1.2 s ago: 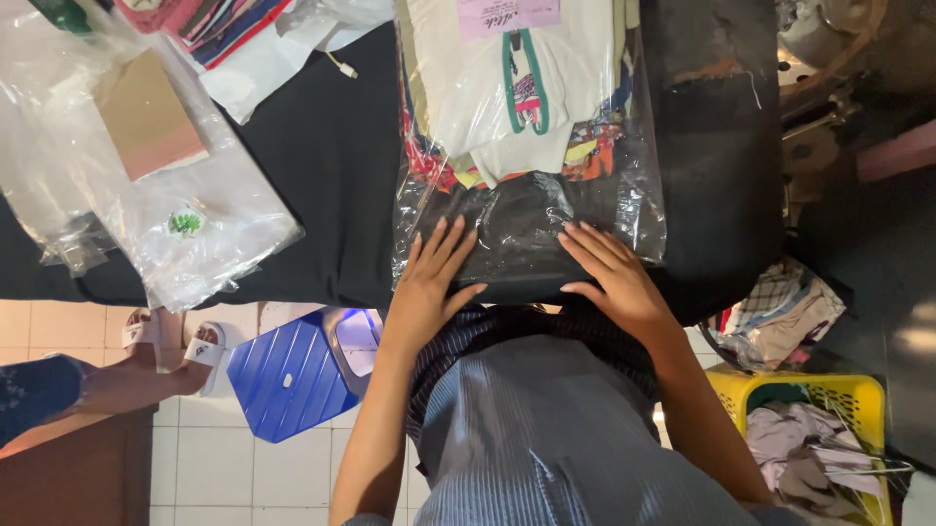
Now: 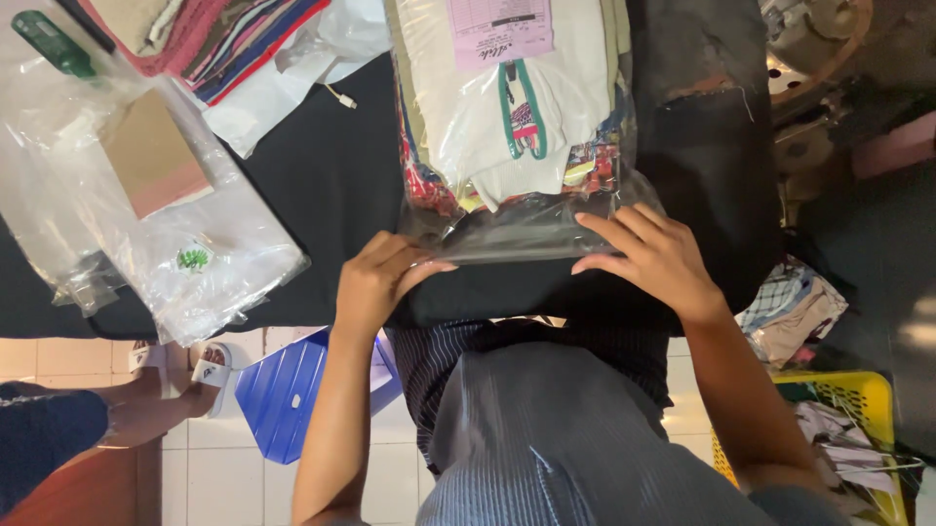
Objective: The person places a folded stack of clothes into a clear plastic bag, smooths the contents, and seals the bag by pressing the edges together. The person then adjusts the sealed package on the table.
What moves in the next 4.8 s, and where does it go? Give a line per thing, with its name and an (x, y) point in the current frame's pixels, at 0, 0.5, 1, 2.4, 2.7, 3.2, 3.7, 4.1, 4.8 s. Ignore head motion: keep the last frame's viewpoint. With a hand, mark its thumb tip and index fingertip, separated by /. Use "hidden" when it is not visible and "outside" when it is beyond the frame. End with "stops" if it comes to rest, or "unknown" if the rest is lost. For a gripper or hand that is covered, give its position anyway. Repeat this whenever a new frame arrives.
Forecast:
left hand: (446, 267)/(426, 256) (409, 280)/(407, 255) (389, 271)/(386, 242) (475, 273)/(495, 228) (482, 270)/(507, 229) (481, 257)/(509, 224) (486, 255)/(507, 225) (492, 241)/(516, 228) (500, 242)/(512, 211)
right hand: (579, 265)/(584, 215) (650, 242)/(649, 222) (695, 236)/(690, 227) (572, 247)/(553, 233) (562, 247)/(538, 234) (563, 259)/(534, 223) (559, 241)/(535, 237) (553, 234)/(534, 231) (530, 242)/(522, 226)

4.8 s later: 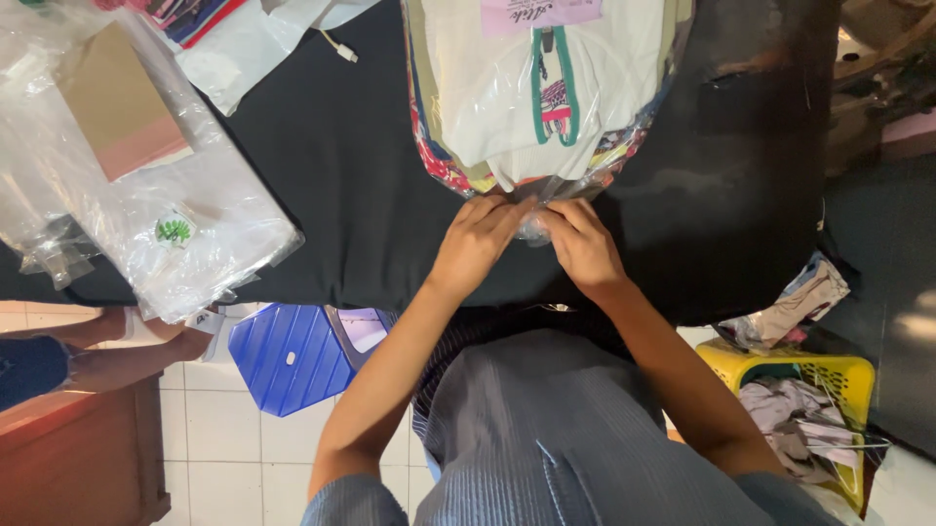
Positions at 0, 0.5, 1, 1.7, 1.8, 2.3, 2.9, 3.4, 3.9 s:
clear plastic bag of folded clothes: (540, 102) (548, 97) (540, 96) (546, 93) (548, 91) (540, 85) (541, 82) (542, 86) (543, 89)
left hand: (515, 227)/(530, 195) (527, 213)/(525, 192) (525, 186)/(511, 178) (528, 196)/(528, 174) (537, 208)/(534, 183) (521, 208)/(531, 182) (518, 210)/(541, 186) (519, 211)/(544, 188) (539, 198)/(553, 172)
right hand: (546, 228)/(539, 210) (554, 214)/(541, 203) (543, 199)/(549, 181) (550, 207)/(537, 193) (554, 200)/(544, 190) (547, 212)/(562, 186) (572, 199)/(560, 180) (570, 208)/(564, 196) (569, 197)/(572, 183)

